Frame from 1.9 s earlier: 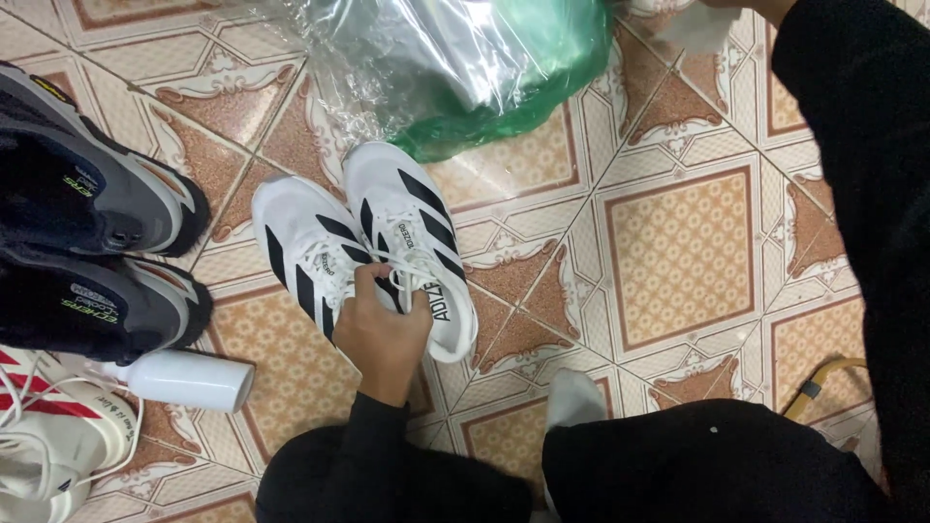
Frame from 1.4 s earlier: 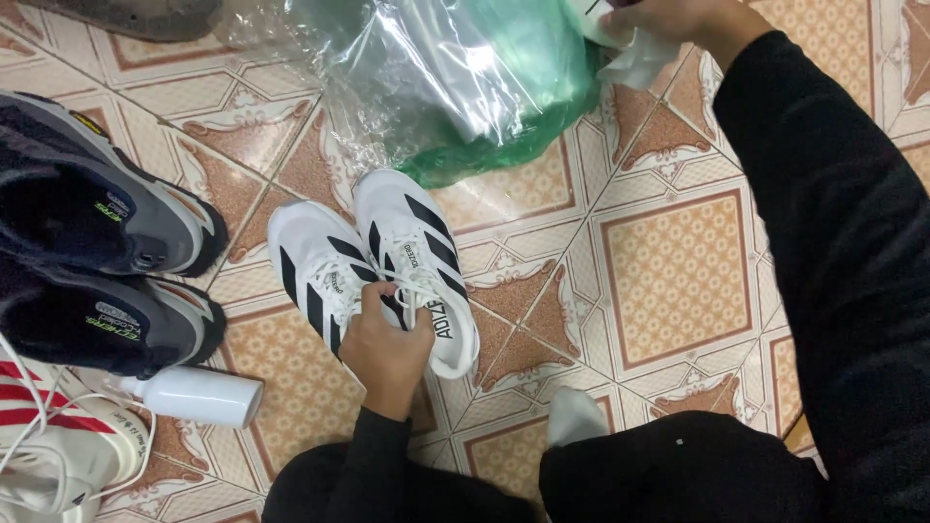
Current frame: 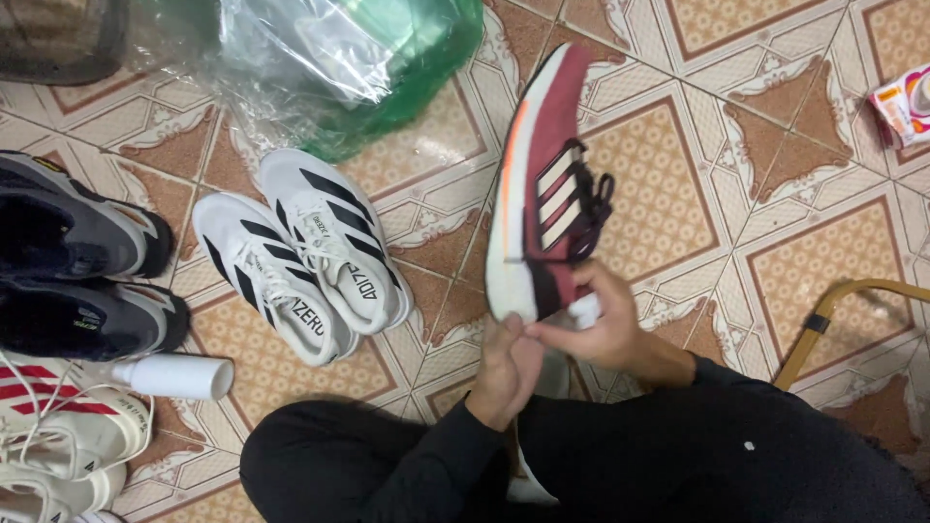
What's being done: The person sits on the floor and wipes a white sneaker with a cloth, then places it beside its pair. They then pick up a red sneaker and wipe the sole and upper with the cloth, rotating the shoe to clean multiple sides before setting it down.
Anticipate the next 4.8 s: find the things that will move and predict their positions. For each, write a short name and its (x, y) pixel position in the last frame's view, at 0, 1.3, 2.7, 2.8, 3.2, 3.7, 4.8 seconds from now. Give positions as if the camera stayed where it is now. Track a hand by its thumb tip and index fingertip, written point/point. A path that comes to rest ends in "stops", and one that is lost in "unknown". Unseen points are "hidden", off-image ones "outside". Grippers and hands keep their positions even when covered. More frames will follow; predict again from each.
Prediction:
red sneaker with white stripes: (542, 186) (451, 211) (458, 217) (458, 218) (466, 219) (472, 222) (427, 208)
white cleaning wipe: (584, 309) (509, 216) (483, 290) (503, 235) (499, 242) (475, 305) (591, 214)
left hand: (523, 306)/(530, 261) (464, 303)/(404, 263) (450, 307)/(412, 266) (449, 303)/(412, 265) (460, 297)/(420, 266) (459, 303)/(424, 269) (400, 289)/(424, 274)
right hand: (529, 324)/(562, 290) (483, 205)/(491, 192) (469, 284)/(461, 271) (483, 232)/(483, 221) (487, 240)/(480, 229) (466, 299)/(441, 295) (605, 169)/(593, 160)

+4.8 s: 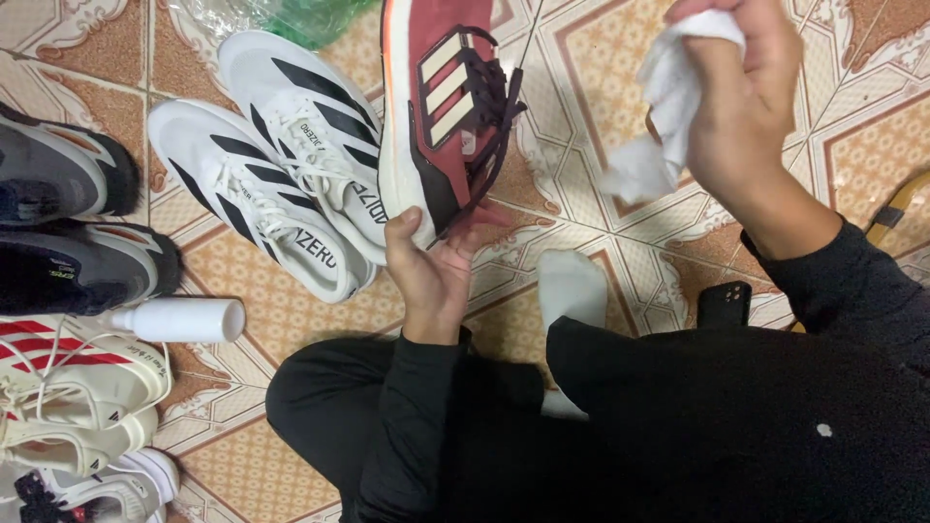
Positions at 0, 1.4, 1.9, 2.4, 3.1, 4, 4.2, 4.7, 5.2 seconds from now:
red sneaker with white stripes: (443, 109) (540, 122) (547, 133) (560, 123) (547, 117) (548, 132) (550, 130) (536, 140) (512, 121)
white cleaning wipe: (668, 102) hidden outside (536, 108) (502, 215) (550, 128) (542, 182) (613, 50) (534, 240)
left hand: (420, 215)/(445, 194) (452, 261)/(466, 167) (482, 263)/(485, 196) (499, 253)/(488, 207) (496, 232)/(488, 215) (513, 238)/(493, 194) (513, 239)/(490, 194) (498, 243)/(485, 195) (443, 224)/(472, 211)

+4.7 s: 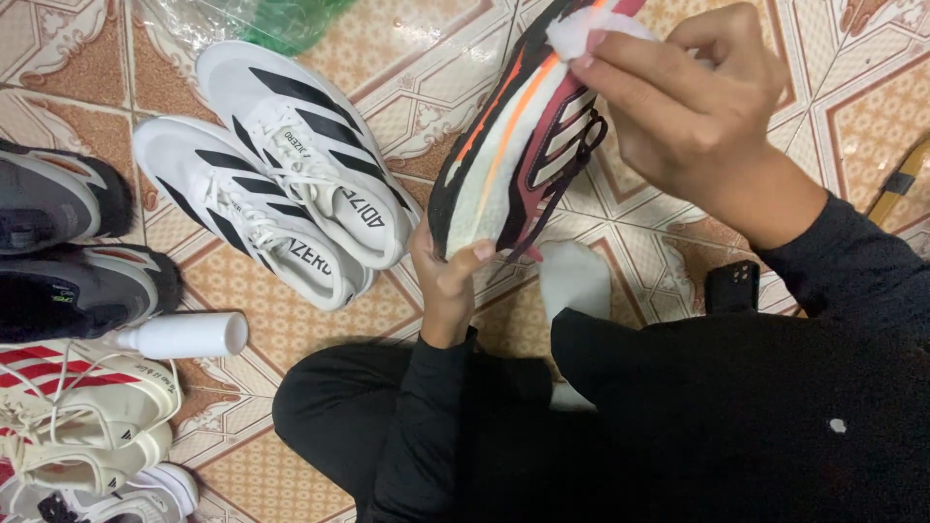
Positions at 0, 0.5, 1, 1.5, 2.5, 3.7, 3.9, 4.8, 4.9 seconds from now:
red sneaker with white stripes: (520, 131) (495, 113) (453, 110) (465, 110) (459, 159) (437, 164) (435, 162) (441, 202) (440, 201)
white cleaning wipe: (589, 32) (522, 234) (608, 111) (613, 112) (556, 102) (470, 128) (466, 98) (476, 154) (477, 160)
left hand: (489, 239)/(473, 191) (433, 223)/(463, 208) (431, 227)/(501, 221) (524, 216)/(507, 190) (394, 192)/(398, 204) (378, 190)/(372, 198) (375, 189)/(370, 198) (388, 197)/(358, 204) (386, 197)/(359, 207)
right hand: (601, 69)/(576, 64) (564, 242)/(530, 260) (629, 115)/(603, 115) (626, 115)/(604, 109) (559, 108)/(549, 90) (497, 136)/(476, 139) (501, 108)/(475, 103) unknown

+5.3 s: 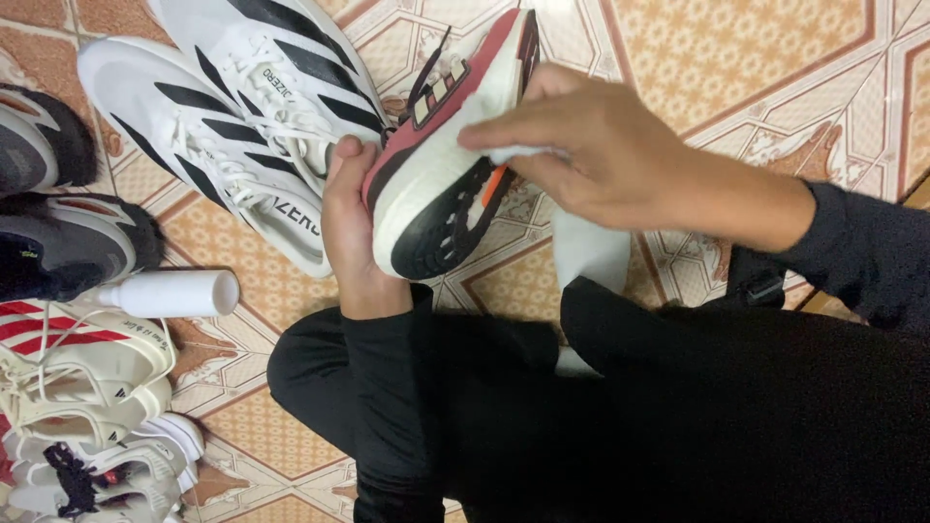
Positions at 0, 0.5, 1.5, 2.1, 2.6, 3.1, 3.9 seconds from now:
red sneaker with white stripes: (453, 148) (476, 106) (499, 96) (502, 89) (488, 85) (520, 111) (520, 111)
red sneaker with white stripes: hidden hidden hidden hidden outside (690, 19) (661, 93)
white cleaning wipe: (497, 142) (625, 142) hidden hidden outside (721, 222) (699, 239)
left hand: (378, 146)/(353, 159) (457, 186)/(481, 193) (594, 199)/(612, 158) (601, 208)/(627, 165) (617, 184)/(617, 158) (697, 228)/(621, 179) (670, 185)/(665, 173)
right hand: (517, 151)/(467, 136) (624, 100)/(584, 107) unknown

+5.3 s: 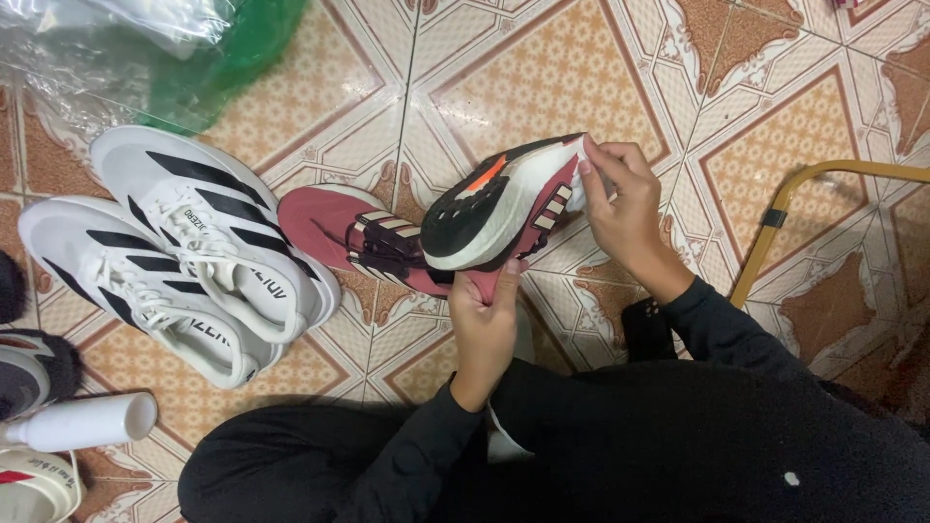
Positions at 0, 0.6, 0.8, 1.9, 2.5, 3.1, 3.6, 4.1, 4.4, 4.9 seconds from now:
red sneaker with white stripes: (506, 208) (499, 211) (500, 210) (505, 209) (507, 209) (506, 207) (508, 209) (472, 199) (472, 190) (480, 190)
white cleaning wipe: (581, 186) (544, 238) (534, 247) (545, 188) (551, 188) (558, 203) (540, 264) (638, 256) (781, 364) hidden
left hand: (504, 278)/(495, 263) (510, 282)/(499, 266) (510, 283)/(497, 265) (510, 279)/(491, 256) (510, 275)/(485, 247) (520, 270)/(489, 234) (514, 271)/(487, 221) (498, 285)/(446, 231) (513, 286)/(467, 229) (517, 290)/(485, 235)
right hand: (584, 164)/(580, 141) (533, 215)/(516, 198) (526, 229)/(511, 212) (542, 203)/(526, 192) (551, 204)/(537, 188) (565, 191)/(555, 174) (542, 240)/(531, 232) (650, 222)/(630, 220) (819, 395)/(802, 484) (839, 435)/(807, 504)

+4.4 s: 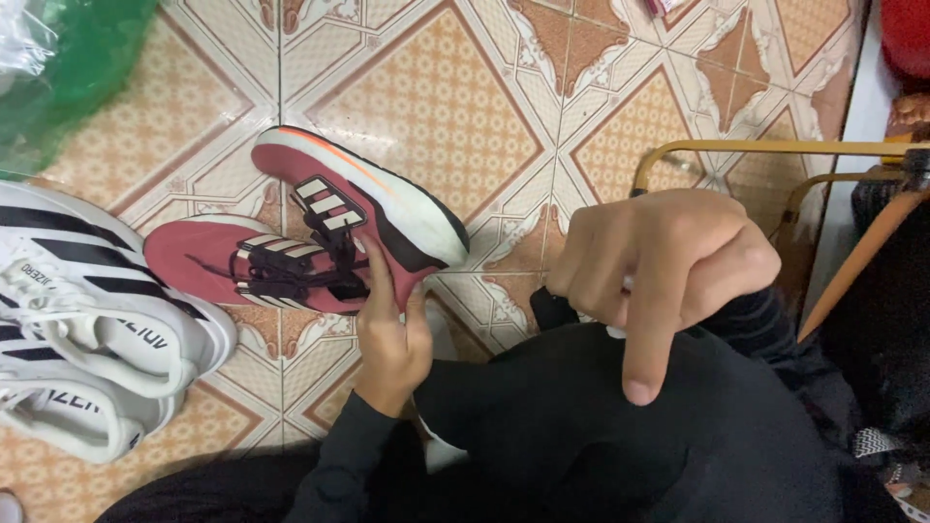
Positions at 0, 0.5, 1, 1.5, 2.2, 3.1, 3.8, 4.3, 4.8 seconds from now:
red sneaker with white stripes: (360, 200) (369, 199) (372, 199) (371, 197) (377, 192) (374, 190) (374, 190) (372, 195) (388, 213)
white cleaning wipe: (618, 302) hidden hidden hidden (555, 258) (535, 254) (532, 234) (479, 193) (388, 120)
left hand: (417, 288)/(361, 239) (422, 292)/(380, 242) (423, 295)/(385, 238) (424, 292)/(388, 238) (426, 285)/(395, 235) (421, 285)/(389, 238) (424, 287)/(392, 238) (417, 286)/(396, 231) (415, 276)/(418, 269)
right hand: (648, 322)/(644, 396) (660, 348)/(650, 412) (661, 360)/(654, 384) (670, 360)/(665, 374) (558, 219)/(559, 222) (516, 223)/(526, 207) (529, 169)/(523, 188) (456, 164)/(449, 141) (364, 122)/(355, 111)

